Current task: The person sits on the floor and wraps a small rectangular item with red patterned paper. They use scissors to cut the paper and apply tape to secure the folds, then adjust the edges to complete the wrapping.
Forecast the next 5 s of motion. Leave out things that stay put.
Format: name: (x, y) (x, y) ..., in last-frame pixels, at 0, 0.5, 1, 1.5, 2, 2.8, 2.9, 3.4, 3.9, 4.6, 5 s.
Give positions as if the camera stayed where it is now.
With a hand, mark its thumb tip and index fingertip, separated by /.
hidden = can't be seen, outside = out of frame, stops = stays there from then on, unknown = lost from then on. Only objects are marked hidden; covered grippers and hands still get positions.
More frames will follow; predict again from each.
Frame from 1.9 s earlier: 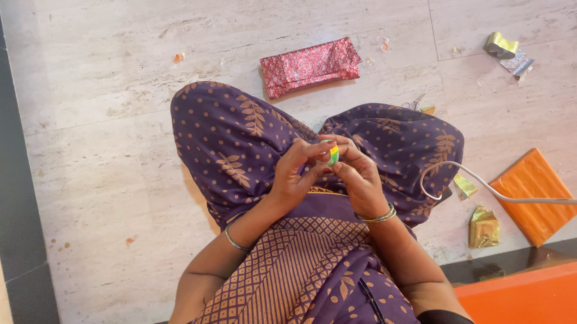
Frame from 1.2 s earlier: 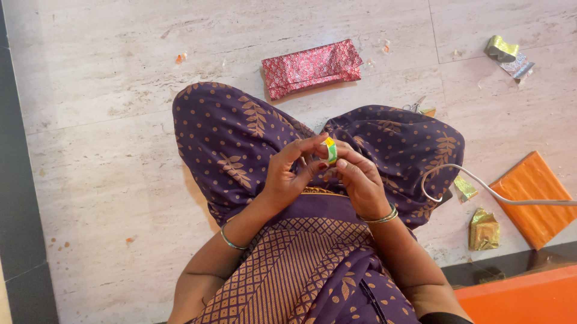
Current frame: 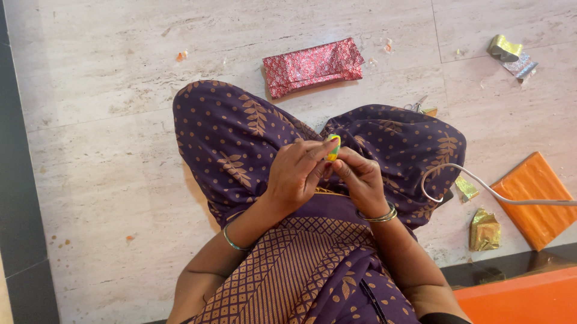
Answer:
small yellow-green tape roll: (333, 148) (333, 146) (335, 162) (335, 159) (332, 150) (334, 155) (332, 156) (334, 158) (339, 159) (338, 155) (342, 158)
left hand: (327, 162)/(335, 139) (327, 162)/(329, 149) (330, 172)/(338, 146) (331, 170)/(333, 147) (330, 170)/(335, 154) (334, 174)/(330, 145) (333, 175)/(326, 140) (333, 178)/(332, 148) (336, 177)/(338, 147) (337, 169)/(335, 146) (339, 180)/(343, 149)
right hand: (335, 164)/(326, 157) (338, 165)/(328, 158) (346, 158)/(329, 163) (336, 168)/(329, 162) (340, 166)/(332, 160) (345, 166)/(327, 157) (341, 168)/(327, 159) (344, 165)/(333, 160) (354, 163)/(337, 159) (349, 167)/(333, 161) (352, 162)/(338, 162)

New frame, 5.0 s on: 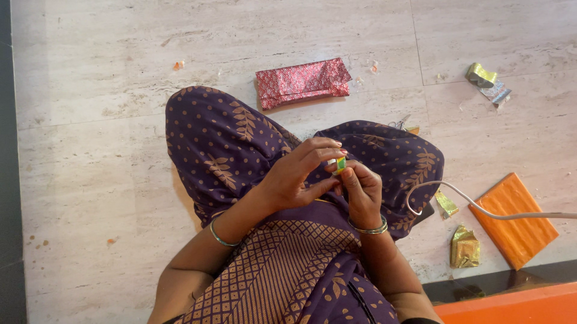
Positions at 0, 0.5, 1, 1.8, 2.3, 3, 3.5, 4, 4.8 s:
small yellow-green tape roll: (338, 165) (337, 163) (333, 159) (327, 162) (328, 164) (325, 161) (318, 172) stops
left hand: (336, 184)/(340, 152) (333, 178)/(337, 151) (332, 169)/(334, 141) (323, 153)/(324, 151) (321, 153)/(326, 157) (335, 173)/(323, 143) (313, 154)/(329, 171) (306, 155)/(327, 165) (302, 151)/(323, 165)
right hand: (347, 170)/(333, 170) (346, 172)/(330, 167) (341, 174)/(331, 170) (333, 173)/(324, 172) (331, 175)/(323, 175) (344, 160)/(326, 163) (316, 178)/(329, 167) (317, 172)/(332, 173) (313, 168)/(329, 168)

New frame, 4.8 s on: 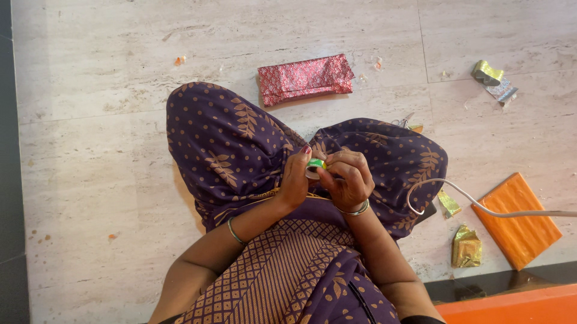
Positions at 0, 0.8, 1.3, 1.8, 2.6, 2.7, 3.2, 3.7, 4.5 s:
left hand: (303, 149)/(324, 163) (314, 146)/(327, 165) (320, 153)/(325, 167) (323, 159)/(325, 171) (322, 146)/(325, 170) (322, 147)/(323, 170) (323, 146)/(325, 169) (325, 149)/(324, 171) (320, 140)/(321, 163)
right hand: (315, 166)/(331, 167) (348, 183)/(343, 165) (318, 175)/(334, 167) (321, 175)/(334, 173) (322, 175)/(335, 166) (323, 175)/(335, 168) (319, 178)/(335, 167) (318, 180)/(334, 173) (330, 168)/(330, 169)

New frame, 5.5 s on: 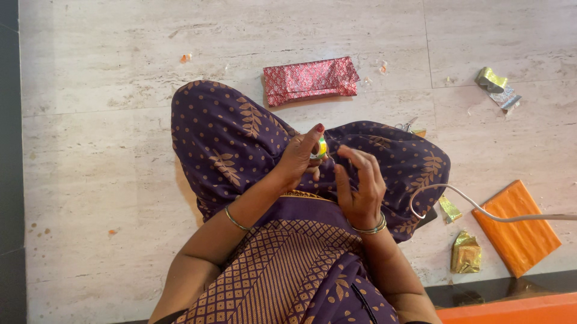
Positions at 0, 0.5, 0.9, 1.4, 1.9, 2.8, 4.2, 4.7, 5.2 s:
small yellow-green tape roll: (318, 148) (322, 155) (318, 148) (319, 149) (319, 153) (317, 159) (316, 110) (312, 106) (310, 107)
small metal scissors: (408, 126) (408, 126) (408, 126) (408, 126) (408, 126) (408, 126) (408, 126) (408, 126) (399, 115)
left hand: (317, 126)/(318, 151) (326, 136)/(325, 157) (317, 127)/(320, 150) (316, 128)/(320, 154) (317, 132)/(328, 139) (328, 162)/(326, 147) (322, 111)/(322, 107) (322, 109)/(320, 103) (317, 108)/(316, 104)
right hand: (340, 163)/(346, 151) (332, 156)/(337, 156) (329, 170)/(333, 168) (322, 162)/(330, 149) (331, 157)/(333, 156) (349, 151)/(353, 152) (371, 91)/(377, 92) (365, 91)/(378, 84) (393, 101)/(404, 93)

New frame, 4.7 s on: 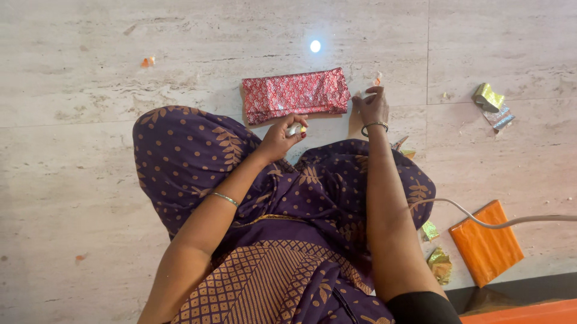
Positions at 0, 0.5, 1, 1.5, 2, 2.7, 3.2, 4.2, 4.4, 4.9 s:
small yellow-green tape roll: (296, 131) (294, 127) (294, 133) (300, 140) (302, 143) (292, 138) (299, 146) (310, 173) (309, 174) (307, 170)
small metal scissors: (398, 145) (389, 133) (381, 121) (376, 124) (366, 136) (365, 146) (339, 167) (320, 193) (320, 192) (323, 172)
left hand: (307, 134)/(305, 127) (302, 128)/(300, 124) (305, 134)/(302, 127) (310, 145)/(313, 125) (308, 154)/(309, 125) (297, 144)/(302, 130) (305, 148)/(308, 140) (308, 183)/(321, 164) (309, 183)/(321, 166) (306, 180)/(317, 146)
right hand: (354, 100)/(369, 92) (384, 113)/(396, 105) (378, 122)/(393, 110) (376, 128)/(385, 117) (369, 133)/(377, 128) (354, 141)/(366, 133) (330, 162)/(339, 153) (323, 189)/(321, 180) (323, 189)/(320, 180) (328, 168)/(330, 157)

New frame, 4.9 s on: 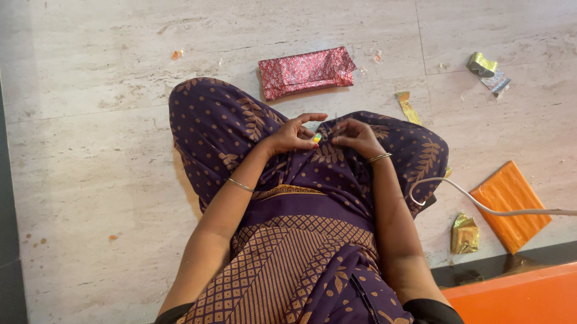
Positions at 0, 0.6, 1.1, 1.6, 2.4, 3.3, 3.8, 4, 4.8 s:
small metal scissors: (331, 132) (365, 108) (365, 115) stops
left hand: (315, 148)/(324, 117) (315, 143)/(315, 97) (316, 144)/(323, 107) (315, 147)/(326, 118) (318, 151)/(321, 109) (316, 152)/(323, 120) (314, 144)/(320, 110) (313, 144)/(322, 110) (317, 144)/(316, 107)
right hand: (335, 141)/(336, 131) (370, 109)/(370, 102) (373, 113)/(378, 108) (341, 111)/(332, 110) (328, 124)/(323, 122) (389, 92)/(391, 91) (358, 113)/(359, 108) (338, 122)/(344, 113) (372, 113)/(373, 91)

